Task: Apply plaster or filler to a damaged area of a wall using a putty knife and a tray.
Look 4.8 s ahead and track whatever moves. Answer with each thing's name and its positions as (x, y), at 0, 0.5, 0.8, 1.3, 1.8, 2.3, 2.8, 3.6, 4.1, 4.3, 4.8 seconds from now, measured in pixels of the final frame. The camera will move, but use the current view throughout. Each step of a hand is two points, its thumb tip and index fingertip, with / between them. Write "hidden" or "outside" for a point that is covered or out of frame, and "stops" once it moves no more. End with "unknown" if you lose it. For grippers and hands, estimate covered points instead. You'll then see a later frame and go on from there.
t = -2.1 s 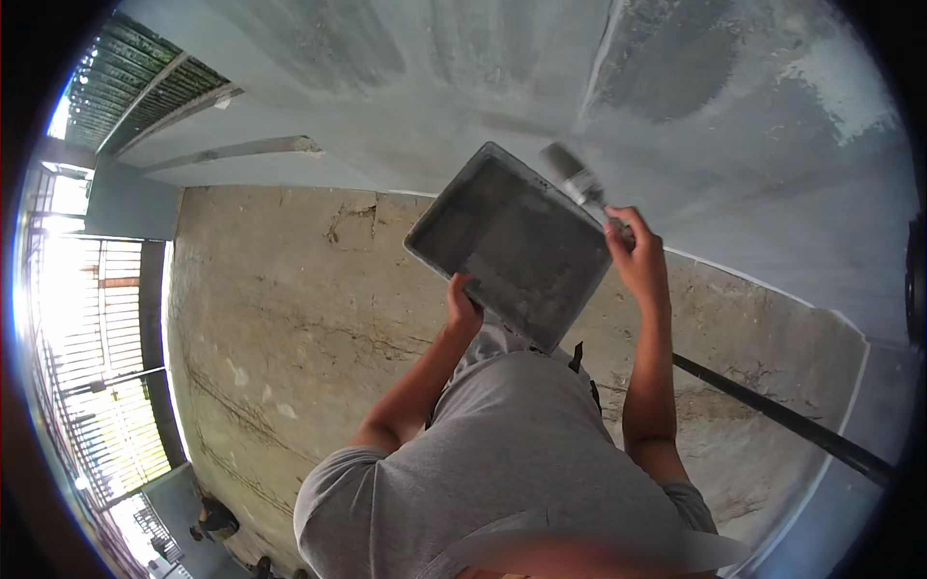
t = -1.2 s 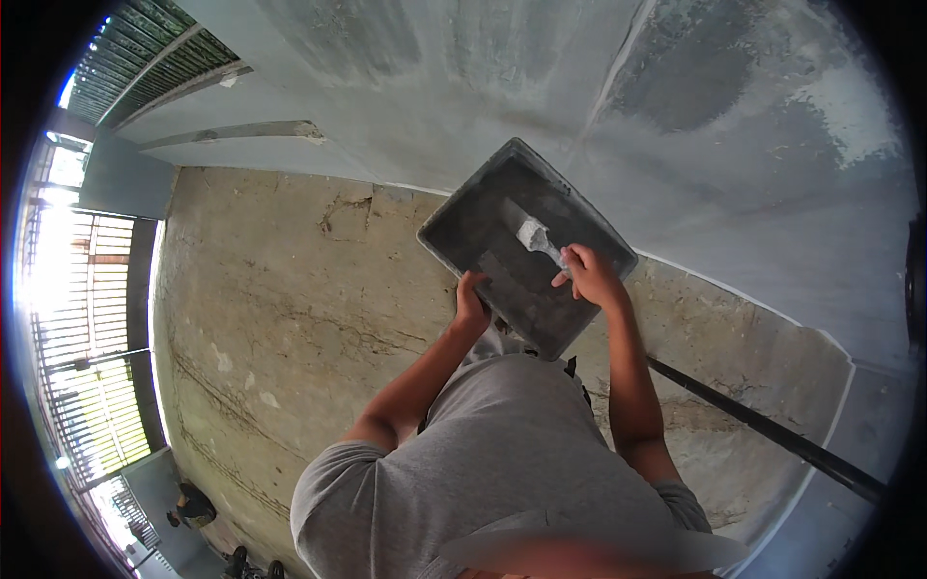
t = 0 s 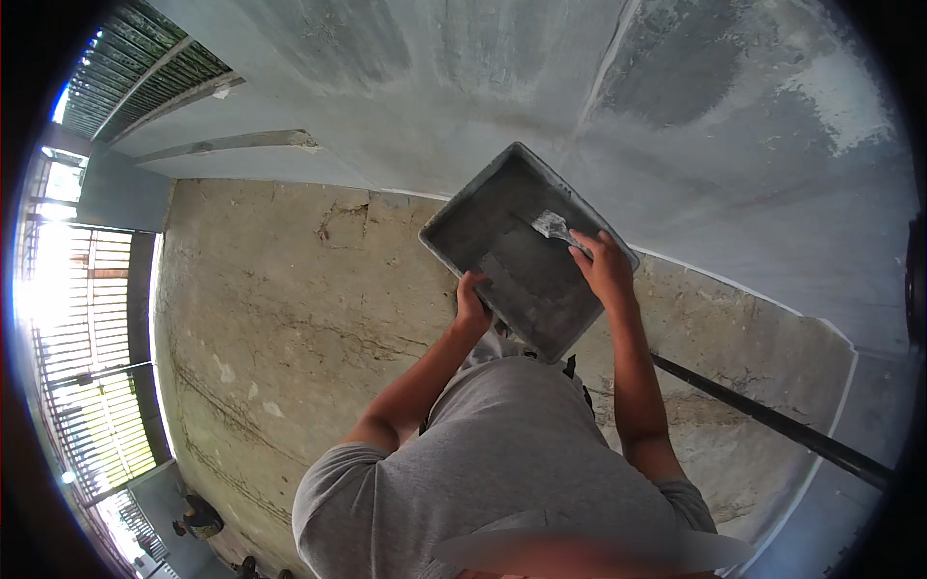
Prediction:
dark gray rectangular tray: (527, 249) (525, 242) (532, 241) (521, 245) (517, 248) (512, 238) (488, 243) (448, 212) (449, 214) stops
paint-stained flat brush: (556, 229) (579, 228) (528, 261) (544, 258) (586, 210) (792, 134) (804, 68) (766, 71) (826, 102) (825, 104) (785, 36)
left hand: (469, 270)/(486, 271) (469, 266)/(484, 268) (477, 265)/(490, 268) (473, 273)/(488, 268) (469, 272)/(483, 262) (457, 264)/(469, 261) (437, 271)/(449, 261) (395, 240)/(409, 231) stops
right hand: (574, 249)/(577, 233) (608, 253)/(609, 247) (551, 269)/(551, 275) (578, 279)/(579, 271) (613, 253)/(616, 237) (781, 188)/(797, 171) (786, 121)/(807, 105) (761, 126)/(774, 106) (801, 127)/(807, 121) (800, 123)/(807, 117) (766, 69)/(782, 66)

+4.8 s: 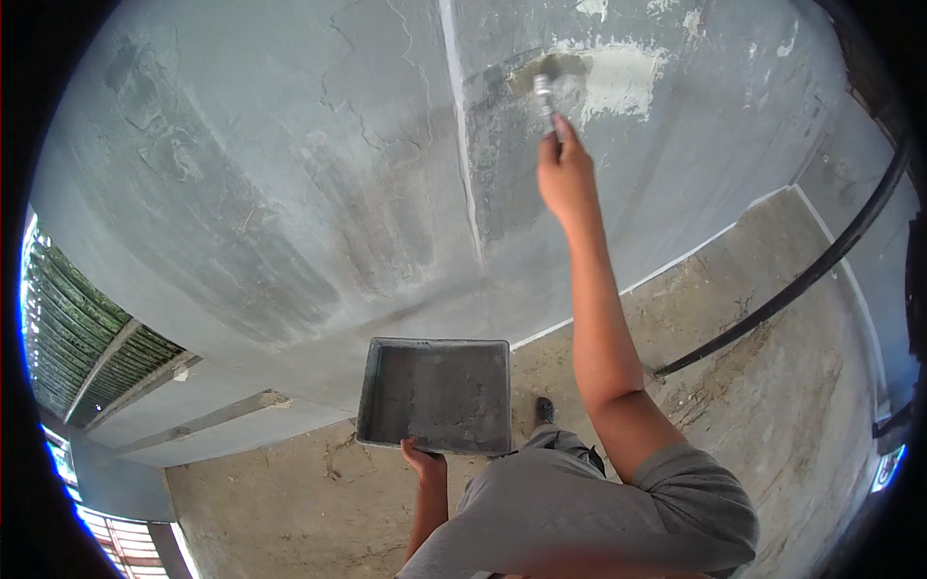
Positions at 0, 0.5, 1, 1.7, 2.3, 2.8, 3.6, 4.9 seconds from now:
dark gray rectangular tray: (435, 395) (441, 384) (450, 376) (449, 381) (454, 374) (451, 378) (455, 378) (466, 373)
paint-stained flat brush: (546, 97) (549, 120) (675, 103) (592, 112) (504, 156) (673, 136) (647, 136) (475, 216)
left hand: (408, 437)/(414, 425) (411, 425)/(419, 414) (423, 419)/(430, 410) (423, 423)/(428, 413) (425, 413)/(431, 406) (424, 419)/(428, 409) (426, 418)/(430, 408) (435, 411)/(440, 400)
right hand: (550, 137)/(559, 118) (594, 148)/(589, 133) (684, 125)/(685, 122) (631, 134)/(628, 132) (539, 189)/(539, 177) (678, 155)/(681, 149) (667, 161)/(668, 155) (530, 234)/(524, 218)

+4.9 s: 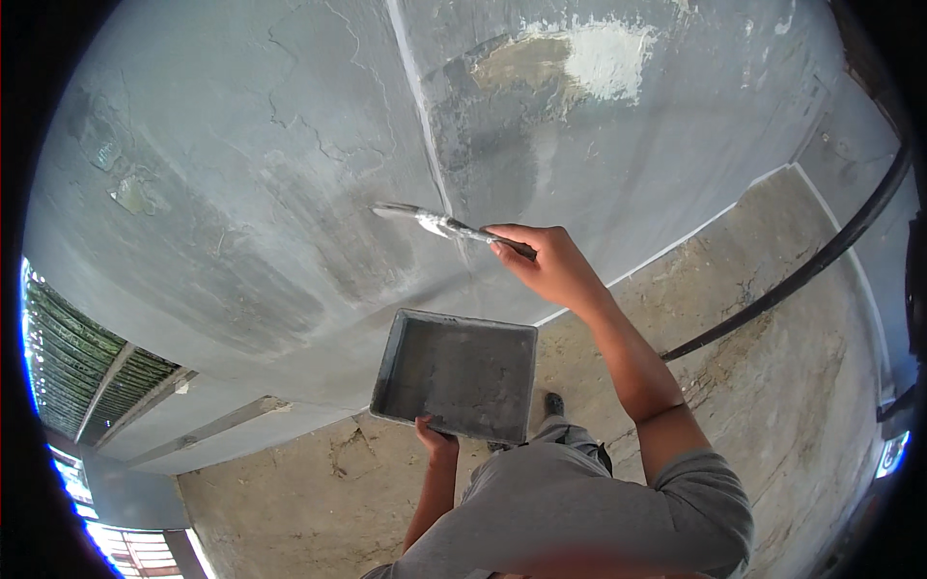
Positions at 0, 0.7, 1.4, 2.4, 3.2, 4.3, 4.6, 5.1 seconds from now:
paint-stained flat brush: (445, 226) (476, 213) (468, 224) (620, 173) (471, 338) (448, 367) (441, 349) (450, 381)
right hand: (505, 242)/(499, 223) (516, 243)/(512, 227) (520, 243)/(518, 226) (630, 203)/(633, 192) (497, 351)/(495, 334) (475, 362)/(475, 377) (477, 356)/(478, 351) (480, 390)/(467, 375)

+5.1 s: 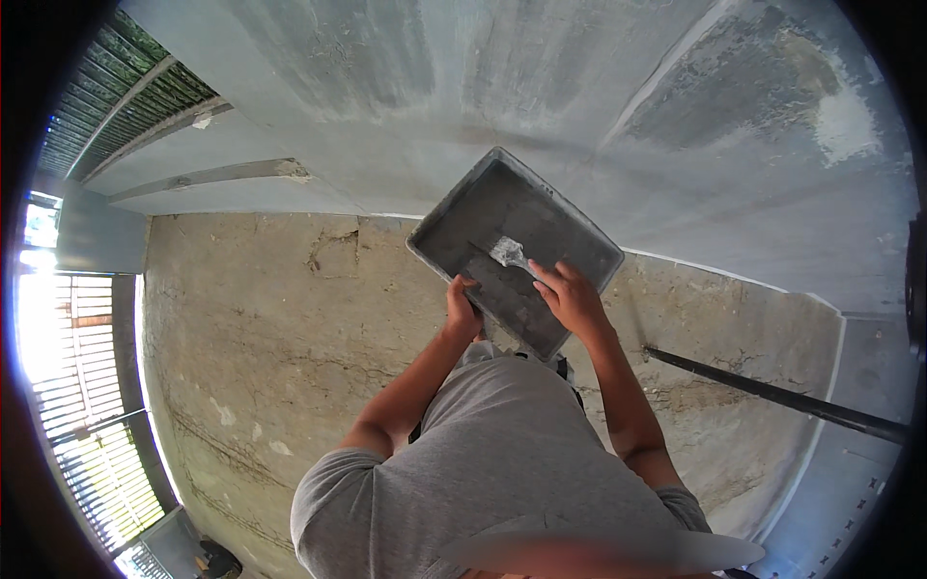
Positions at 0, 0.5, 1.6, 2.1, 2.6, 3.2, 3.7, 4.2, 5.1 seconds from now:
dark gray rectangular tray: (514, 250) (518, 258) (530, 263) (524, 255) (521, 253) (513, 245) (513, 242) (528, 256) (543, 261)
paint-stained flat brush: (514, 256) (533, 273) (562, 256) (568, 223) (574, 245) (657, 220) (718, 223) (758, 203) (868, 200)
left hand: (463, 279)/(476, 276) (468, 283)/(482, 279) (485, 287)/(495, 285) (484, 279)/(494, 275) (472, 275)/(485, 274) (462, 270)/(472, 260) (468, 279)/(474, 265) (485, 293)/(492, 282) (495, 295)/(504, 282)
right hand: (539, 285)/(536, 261) (560, 295)/(554, 275) (587, 262)/(589, 261) (595, 256)/(593, 236) (604, 267)/(605, 251) (653, 272)/(650, 265) (704, 261)/(715, 258) (768, 239)/(773, 233) (857, 223)/(865, 216)

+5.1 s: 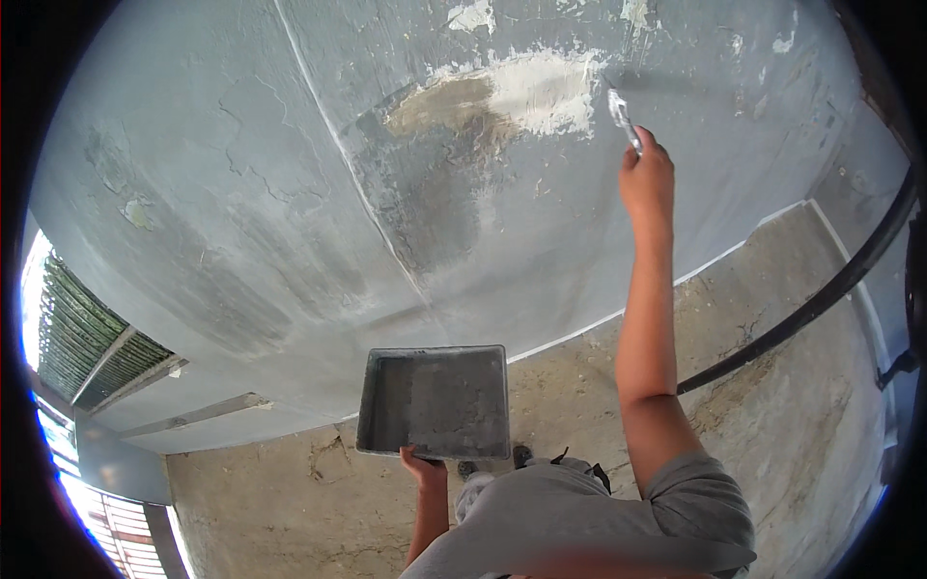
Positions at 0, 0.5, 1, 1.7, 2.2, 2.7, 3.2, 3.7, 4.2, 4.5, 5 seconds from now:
dark gray rectangular tray: (435, 402) (435, 405) (444, 407) (458, 397) (459, 397) (453, 400) (457, 397) (458, 400) (462, 395) stops
paint-stained flat brush: (621, 116) (415, 157) (657, 113) (542, 98) (484, 140) (648, 127) (426, 200) (598, 139) (586, 129) (584, 133) (570, 145)
left hand: (406, 444)/(414, 432) (408, 445)/(414, 435) (417, 445)/(423, 435) (429, 439)/(435, 428) (424, 438)/(437, 435) (425, 438)/(437, 434) (421, 437)/(433, 431) (422, 438)/(434, 433) (424, 436)/(432, 420) stops
right hand: (631, 148)/(636, 131) (452, 186)/(451, 163) (658, 127)/(661, 119) (579, 123)/(580, 107) (514, 165)/(516, 149) (658, 146)/(662, 136) (480, 217)/(476, 197) (607, 175)/(612, 161) (610, 164)/(610, 153) (595, 174)/(595, 167) (597, 176)/(598, 165)

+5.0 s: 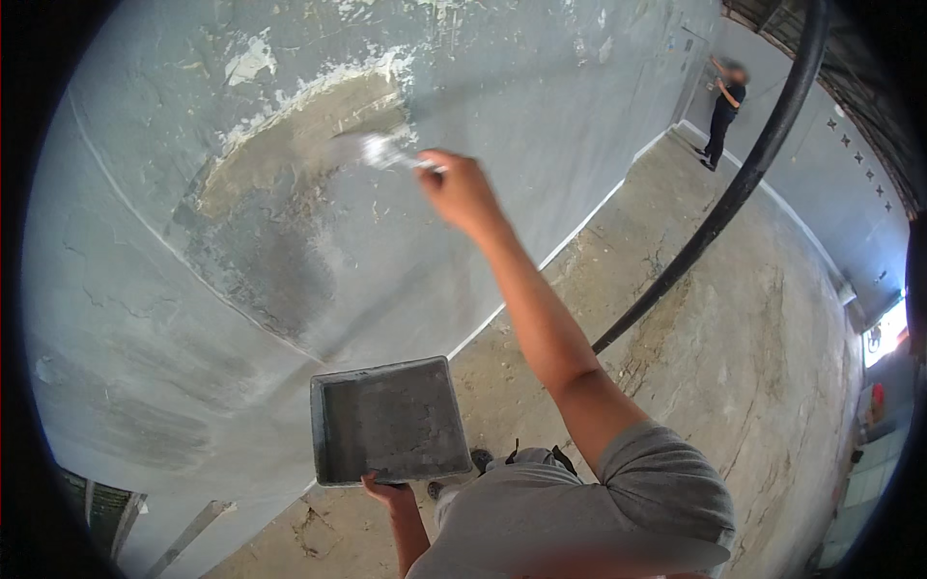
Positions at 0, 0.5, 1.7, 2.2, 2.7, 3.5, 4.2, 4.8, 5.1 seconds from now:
dark gray rectangular tray: (388, 423) (387, 430) (397, 414) (381, 438) (376, 440) stops
paint-stained flat brush: (387, 152) (325, 240) (491, 122) (319, 251) (500, 128) (475, 131) (509, 117) (512, 128) (355, 197)
left hand: (368, 473)/(370, 456) (367, 479)/(371, 463) (385, 466)/(393, 460) (382, 487)/(389, 478) (369, 490)/(373, 474) (369, 485)/(371, 471) stops
right hand: (421, 172)/(421, 161) (365, 255)/(362, 238) (492, 161)/(486, 150) (371, 243)/(366, 228) (506, 153)/(511, 144) (494, 154)/(499, 147) (520, 139)/(526, 133) (520, 145)/(527, 137) (406, 208)/(407, 192)

